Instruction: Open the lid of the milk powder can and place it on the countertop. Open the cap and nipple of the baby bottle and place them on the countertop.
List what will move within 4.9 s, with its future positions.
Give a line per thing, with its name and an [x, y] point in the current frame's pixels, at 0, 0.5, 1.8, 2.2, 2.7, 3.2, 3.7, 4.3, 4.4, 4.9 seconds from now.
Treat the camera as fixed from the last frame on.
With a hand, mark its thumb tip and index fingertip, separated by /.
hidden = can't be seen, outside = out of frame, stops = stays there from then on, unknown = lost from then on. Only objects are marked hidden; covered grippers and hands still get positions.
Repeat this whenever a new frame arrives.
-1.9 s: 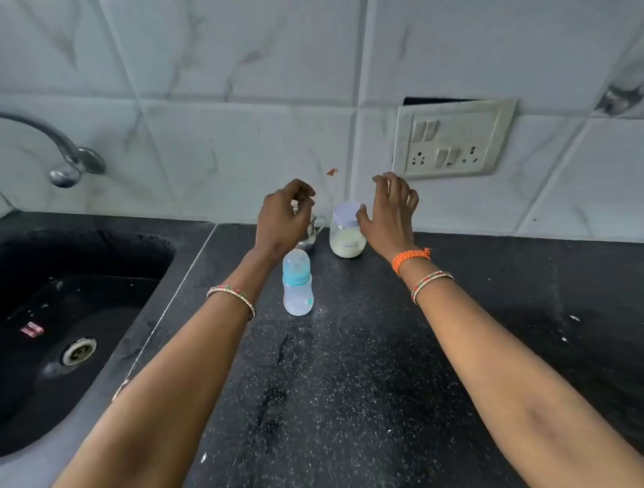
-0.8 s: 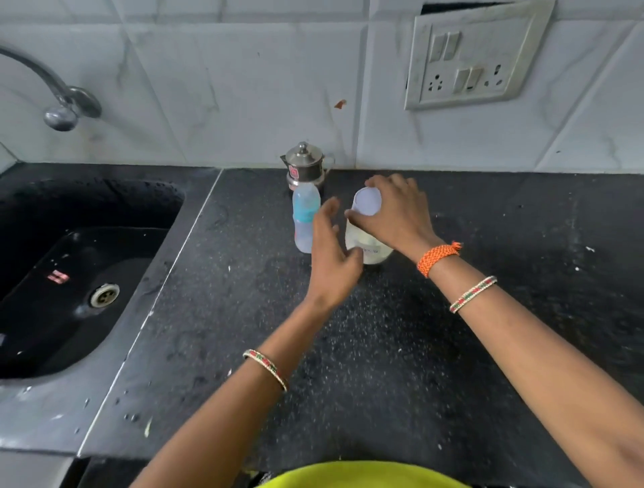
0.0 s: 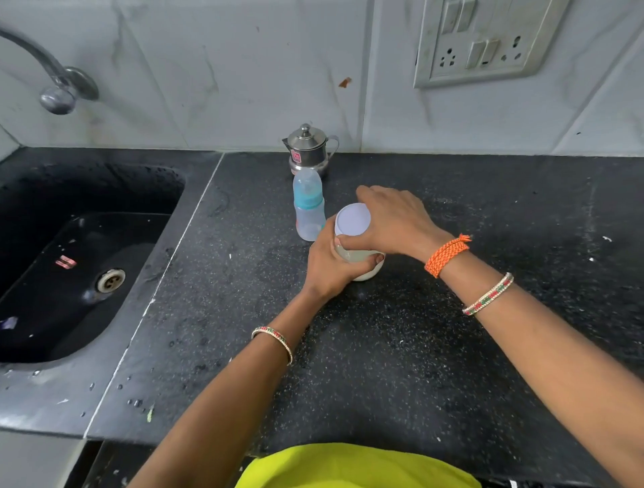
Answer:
clear milk powder jar: [360, 258] [360, 258] [363, 255] [363, 254] [368, 249] [378, 225] [376, 216] stops
lavender jar lid: [355, 219] [360, 228] [356, 221] [357, 220] [359, 218] [375, 196] [374, 262] [375, 278] stops
translucent baby bottle: [310, 222] [310, 222] [310, 222] [310, 222] [310, 222] [310, 222] [310, 222] [310, 222] [310, 222] [303, 236]
nipple with teal ring: [308, 199] [308, 199] [308, 199] [308, 199] [308, 199] [308, 199] [308, 199] [308, 199] [308, 199] [295, 209]
left hand: [379, 258]/[351, 216] [376, 265]/[360, 220] [374, 265]/[356, 220] [375, 264]/[356, 224] [380, 261]/[357, 218] [396, 235]/[358, 187] [342, 275]/[336, 234] [314, 255]/[314, 229] [305, 248]/[304, 225] [299, 237]/[268, 204]
right hand: [337, 239]/[362, 209] [357, 258]/[337, 217] [345, 241]/[367, 212] [338, 238]/[373, 216] [352, 241]/[356, 204] [375, 222]/[365, 175] [361, 269]/[389, 234] [362, 277]/[384, 258] [346, 240]/[361, 231] [276, 184]/[305, 181]

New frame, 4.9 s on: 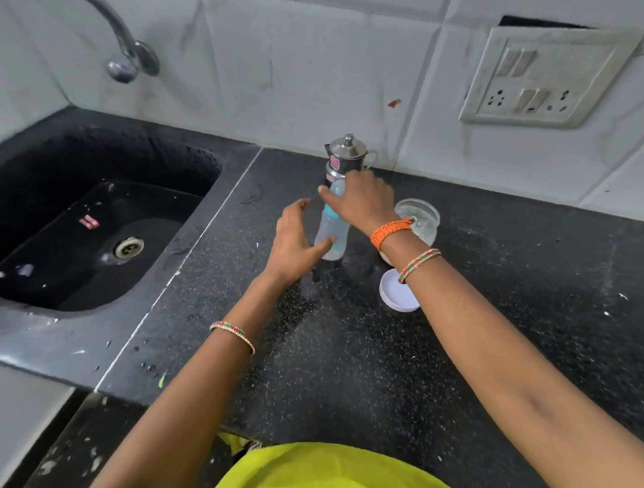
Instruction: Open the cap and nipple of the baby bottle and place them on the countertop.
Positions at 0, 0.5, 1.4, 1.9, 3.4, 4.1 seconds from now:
translucent baby bottle: [332, 238] [313, 267] [286, 262] [312, 238] [333, 256] [316, 251]
clear bottle cap: [337, 190] [334, 200] [332, 239] hidden hidden hidden
nipple with teal ring: [331, 211] [320, 220] [286, 222] [323, 210] [333, 201] [348, 210]
left hand: [332, 238]/[307, 202] [323, 241]/[348, 244] [304, 238]/[299, 238] [326, 240]/[300, 222] [362, 236]/[363, 237] [349, 255]/[325, 241]
right hand: [321, 184]/[347, 186] [328, 183]/[320, 203] [326, 249]/[340, 225] [293, 208]/[305, 226] [324, 199]/[314, 211] [320, 205]/[345, 230]

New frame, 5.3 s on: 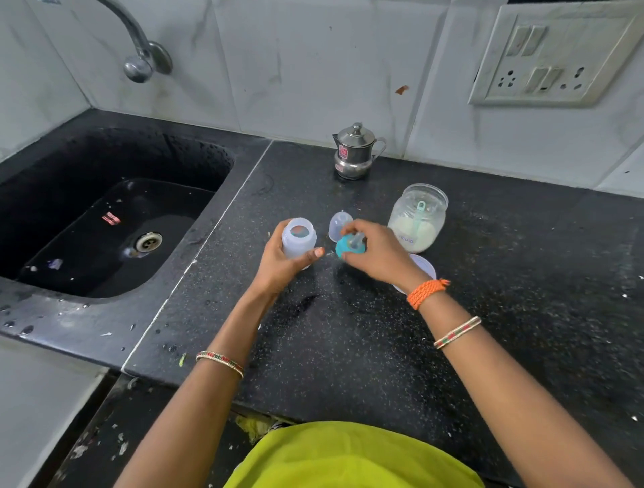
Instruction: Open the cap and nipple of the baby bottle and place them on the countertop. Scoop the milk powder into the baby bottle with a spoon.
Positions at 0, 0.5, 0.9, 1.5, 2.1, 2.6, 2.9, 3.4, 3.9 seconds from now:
clear milk powder jar: [418, 218] [418, 218] [418, 218] [419, 215] [419, 224] [429, 227] [428, 225] stops
nipple with teal ring: [351, 246] [346, 262] [344, 267] stops
mint green measuring spoon: [419, 214] [419, 214] [419, 214] [424, 202] [436, 208] [435, 213] [431, 217] [428, 233] [440, 213]
left hand: [323, 252]/[307, 228] [324, 250]/[280, 209] [386, 199]/[372, 154] [433, 232]/[404, 184] [425, 257]/[414, 201] [430, 258]/[425, 200] [430, 257]/[424, 199] [431, 258]/[423, 200] [427, 252]/[418, 197]
right hand: [344, 255]/[343, 236] [339, 268]/[340, 241] [438, 180]/[432, 182] [433, 186]/[431, 189] [446, 216]/[445, 214] [453, 214]/[448, 209] [446, 217]/[442, 214] [441, 225]/[435, 219] [465, 206]/[460, 202]

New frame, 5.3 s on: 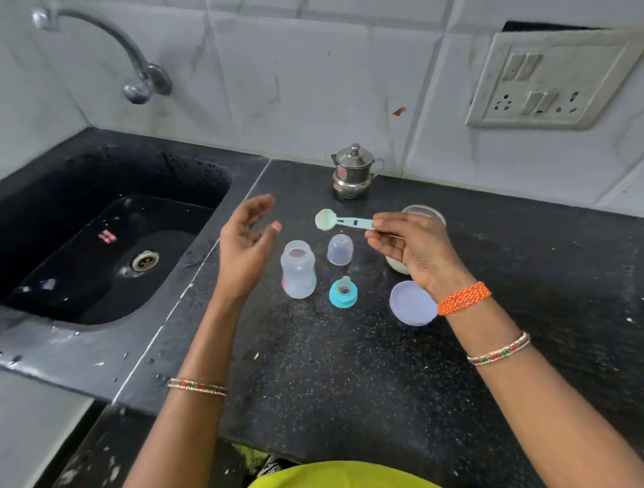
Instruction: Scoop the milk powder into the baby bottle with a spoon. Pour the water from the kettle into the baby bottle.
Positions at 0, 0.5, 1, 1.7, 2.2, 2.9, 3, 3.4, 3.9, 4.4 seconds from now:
mint green measuring spoon: [344, 221] [319, 237] [308, 252] [307, 252] [310, 248] [435, 209] [450, 217] [414, 236] [412, 242] [414, 242]
left hand: [279, 224]/[274, 200] [308, 282]/[291, 242] [308, 282]/[296, 253] [310, 284]/[298, 258] [311, 283]/[298, 258] [321, 226]/[320, 185] [353, 218]/[364, 181] [391, 236]/[409, 205] [380, 226]/[397, 195] [322, 157]/[331, 138]
right hand: [375, 225]/[373, 219] [344, 231]/[338, 223] [333, 266]/[320, 259] [339, 262]/[317, 256] [346, 257]/[324, 249] [469, 213]/[468, 204] [484, 211]/[482, 201] [426, 218]/[414, 216] [418, 213]/[412, 215] [397, 168]/[400, 159]

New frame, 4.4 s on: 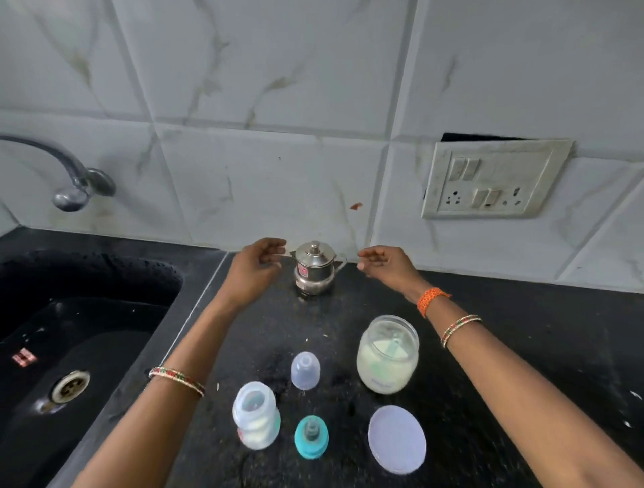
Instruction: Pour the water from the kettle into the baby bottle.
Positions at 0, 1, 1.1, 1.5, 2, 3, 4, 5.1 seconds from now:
small steel kettle: [314, 269] [327, 276] [324, 299] [320, 380] [309, 390] [310, 382] [310, 380] [311, 376]
left hand: [275, 268]/[284, 246] [316, 277]/[314, 244] [303, 299]/[301, 255] [247, 427]/[231, 393] [260, 449]/[245, 408] [257, 447]/[229, 396] [243, 451]/[229, 399] [242, 450]/[230, 399]
right hand: [358, 270]/[360, 258] [332, 291]/[364, 279] [330, 319]/[370, 304] [335, 396]/[351, 359] [311, 410]/[332, 367] [311, 399]/[330, 363] [314, 394]/[332, 360] [317, 385]/[343, 356]

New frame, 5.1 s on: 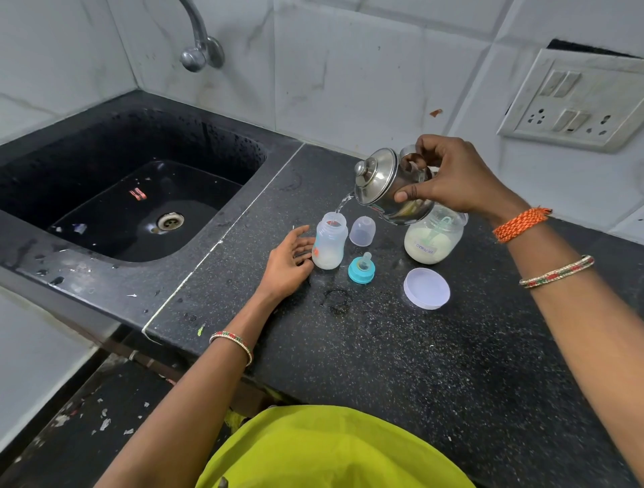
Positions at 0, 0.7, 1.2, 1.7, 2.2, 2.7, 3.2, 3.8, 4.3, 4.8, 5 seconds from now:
small steel kettle: [393, 186] [396, 184] [397, 181] [397, 181] [387, 196] [383, 202] [380, 208] [382, 208] [385, 203] stops
left hand: [312, 261]/[308, 227] [313, 261]/[308, 229] [312, 263]/[309, 230] [310, 262]/[309, 231] [311, 262]/[309, 232] [311, 262]/[310, 233] [308, 265]/[316, 240] stops
right hand: [394, 197]/[424, 170] [396, 196]/[427, 170] [398, 193]/[425, 170] [397, 193]/[424, 171] [389, 208]/[414, 184] [387, 215]/[402, 192] [382, 216]/[400, 192] [383, 214]/[397, 191] [387, 208]/[401, 186] stops

